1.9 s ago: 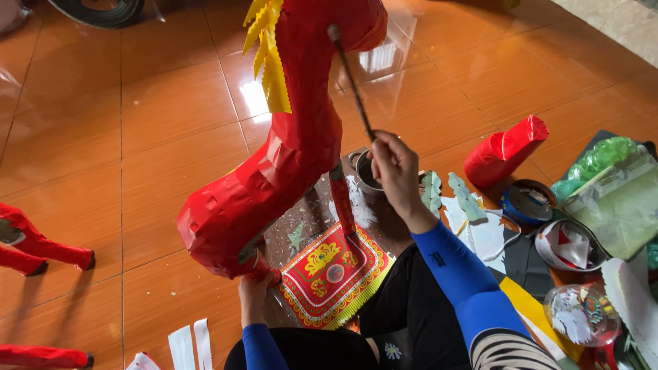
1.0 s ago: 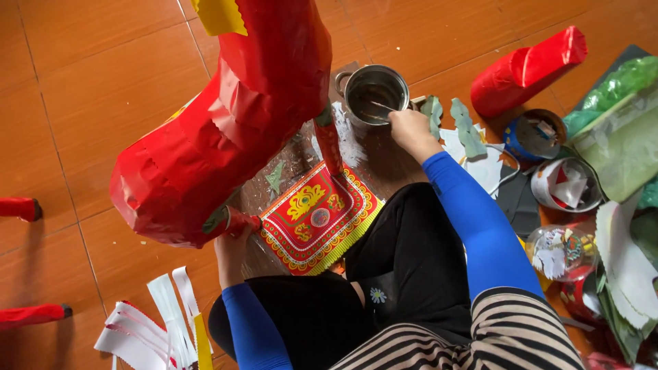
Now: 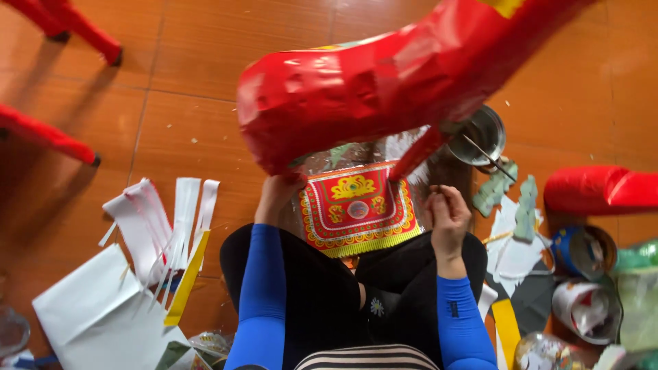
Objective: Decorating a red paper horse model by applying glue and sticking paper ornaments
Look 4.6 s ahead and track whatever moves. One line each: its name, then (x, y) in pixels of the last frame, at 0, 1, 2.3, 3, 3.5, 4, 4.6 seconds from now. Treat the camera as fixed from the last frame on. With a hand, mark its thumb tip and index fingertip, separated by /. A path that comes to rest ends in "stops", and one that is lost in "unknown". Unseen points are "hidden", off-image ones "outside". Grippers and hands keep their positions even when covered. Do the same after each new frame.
red paper horse with yellow mane: (396, 82) (394, 77) (369, 73) (294, 110) stops
thin wooden glue brush: hidden hidden (488, 138) (459, 160) (378, 190) (373, 178) (471, 152)
left hand: (308, 184)/(298, 180) (308, 179)/(294, 180) (305, 175)/(286, 173) (322, 230)/(314, 187) (325, 237)/(311, 190) (328, 237)/(313, 188) (335, 234)/(312, 202)
right hand: (438, 196)/(435, 191) (404, 179)/(406, 180) (485, 149)/(482, 152) (474, 192)/(466, 182) (387, 206)/(383, 204) (390, 187)/(392, 186) (484, 177)/(481, 173)

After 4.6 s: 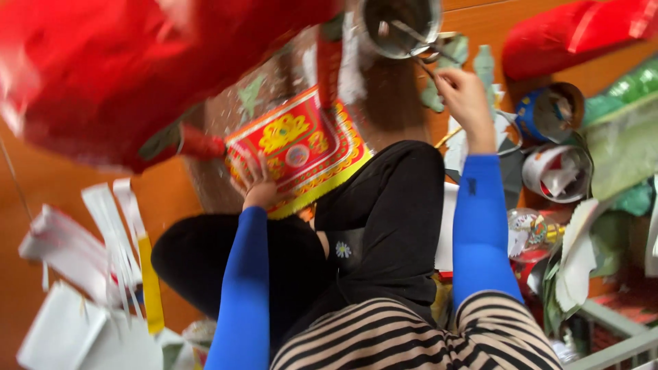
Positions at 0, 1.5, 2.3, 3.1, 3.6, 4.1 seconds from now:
thin wooden glue brush: (413, 54) (432, 54) stops
pale green scalloped paper ornament: (484, 70) (432, 129) (298, 168) (315, 154) (316, 159) (320, 163)
left hand: (297, 192)/(263, 165) (296, 185)/(274, 138) (298, 159)/(298, 153) (314, 149)/(302, 128) (314, 151)/(302, 131) (301, 138)/(301, 127)
right hand: (435, 80)/(431, 76) (438, 138)/(436, 139) (315, 180)/(318, 173) (323, 174)/(329, 157) (322, 205)/(314, 182) (329, 203)/(335, 203)

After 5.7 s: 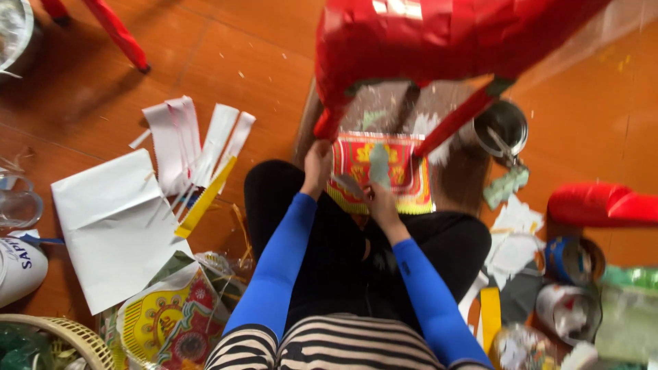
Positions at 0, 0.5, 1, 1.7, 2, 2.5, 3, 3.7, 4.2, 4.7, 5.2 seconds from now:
red and yellow patterned paper saddle panel: (378, 173) (379, 173) (377, 176) (379, 200) (374, 216) (407, 127) (418, 90) (434, 93) (453, 91) (470, 85) (444, 91)
pale green scalloped paper ornament: (379, 166) (379, 166) (379, 166) (375, 201) (370, 216) (401, 131) (413, 98) (424, 100) (443, 100) (463, 93) (443, 93)
left hand: (331, 150)/(330, 142) (336, 160)/(339, 151) (349, 173)/(354, 172) (342, 150)/(340, 153) (364, 182)/(368, 183) (332, 80)/(333, 89) (337, 63)/(329, 64) (358, 58)/(363, 29) (482, 60)/outside (481, 51)/outside (418, 5)/outside
right hand: (364, 190)/(364, 188) (365, 194)/(364, 189) (371, 182)/(373, 189) (352, 225)/(351, 227) (386, 190)/(395, 163) (511, 108)/(509, 102) (514, 71)/(511, 82) (510, 82)/(510, 84) (513, 86)/(602, 46) (510, 74)/(604, 12) (522, 140)/(534, 121)

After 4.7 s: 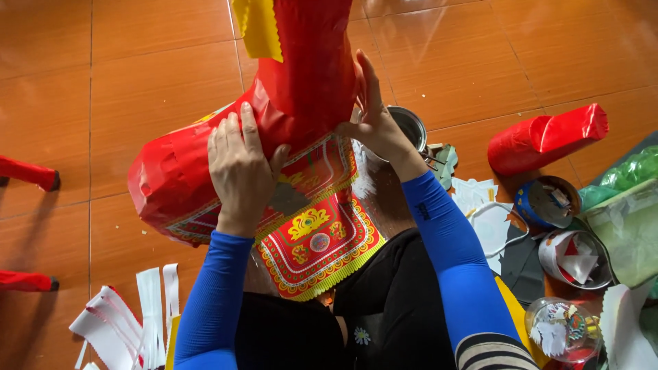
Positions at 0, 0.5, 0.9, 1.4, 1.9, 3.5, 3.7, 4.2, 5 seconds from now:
thin wooden glue brush: (392, 170) (392, 170) (392, 170) (392, 170) (392, 170) (393, 186) (378, 213) (300, 303) (355, 281)
red and yellow patterned paper saddle panel: (285, 195) (274, 203) stops
bunch of narrow white-backed red paper strips: (171, 292) (171, 292) (171, 292) (171, 292) (192, 273) hidden (172, 328) (285, 314) outside
white-backed red paper strip: hidden hidden hidden hidden hidden hidden hidden (306, 318) (328, 275)
left hand: (288, 141)/(244, 107) (203, 146)/(150, 110) (200, 198)/(151, 161) (137, 256)/(137, 258) (197, 253)/(184, 260) unknown
right hand: (330, 138)/(359, 55) (395, 164)/(394, 141) (411, 223)/(411, 220) (431, 213)/(436, 218) (430, 232)/(431, 231) (392, 189)/(384, 184) (384, 222)/(380, 215) (326, 298)/(315, 282) (345, 281)/(344, 273)

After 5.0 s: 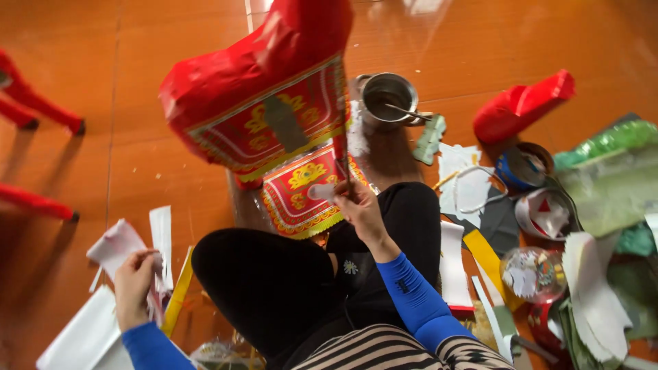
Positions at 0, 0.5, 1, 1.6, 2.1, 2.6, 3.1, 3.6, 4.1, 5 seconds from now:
red paper horse with yellow mane: (267, 62) (267, 62) (267, 62) (267, 62) (267, 62) (267, 62) (267, 62) (267, 62) (294, 48) (347, 47)
thin wooden glue brush: (344, 144) (330, 162) (318, 169) (291, 212) (296, 201) (375, 116) (398, 102) (412, 116) stops
bunch of narrow white-backed red paper strips: (154, 293) (169, 235) stops
white-backed red paper strip: (323, 192) (318, 204) (309, 213) (264, 209) (267, 199) (264, 206) (259, 212) (256, 209) (236, 205) hidden
left hand: (150, 258)/(154, 251) (204, 213)/(210, 212) (308, 216)/(309, 206) (252, 194)/(246, 176) (262, 193)/(254, 172) (258, 198)/(248, 180) (247, 202)/(238, 188) (243, 200)/(234, 187) (223, 201)/(216, 192) (307, 110)/(289, 84)
right hand: (338, 199)/(337, 192) (328, 209)/(326, 202) (319, 216)/(318, 208) (335, 225)/(322, 212) (336, 218)/(322, 205) (392, 159)/(385, 145) (414, 114)/(414, 107) (282, 186)/(287, 176) (257, 181)/(257, 170) (328, 196)/(324, 184)

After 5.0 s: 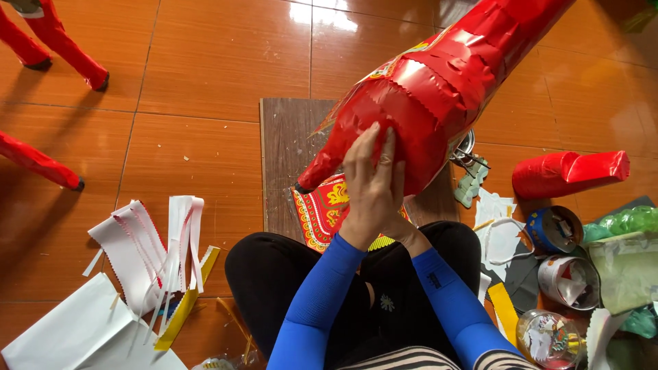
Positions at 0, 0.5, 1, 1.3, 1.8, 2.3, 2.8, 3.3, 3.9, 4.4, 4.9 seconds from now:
red paper horse with yellow mane: (432, 92) (420, 90) (421, 92) (419, 101) (412, 97) (356, 117) (377, 114) (356, 94) stops
bunch of narrow white-backed red paper strips: (184, 241) (184, 241) (184, 241) (184, 241) (184, 241) (184, 241) (184, 241) (159, 228) (171, 256) hidden hidden
long white-backed red paper strip: hidden hidden hidden hidden hidden hidden hidden hidden (99, 239) (457, 169) (564, 57)
left hand: (403, 159)/(395, 129) (410, 158)/(390, 120) (396, 158)/(388, 123) (316, 172)/(321, 150) (330, 224)/(311, 195) (311, 218)/(297, 204) (298, 193)/(282, 173) (159, 222)/(158, 224) (151, 232)/(156, 231) (463, 144)/(471, 137) outside
right hand: (358, 230)/(354, 215) (362, 230)/(358, 213) (359, 226)/(355, 207) (354, 229)/(354, 214) (347, 228)/(348, 219) (383, 192)/(392, 176) (391, 194)/(402, 182) (411, 217)/(413, 210) (402, 226)/(401, 220) (393, 220)/(391, 213) (392, 224)/(389, 218)

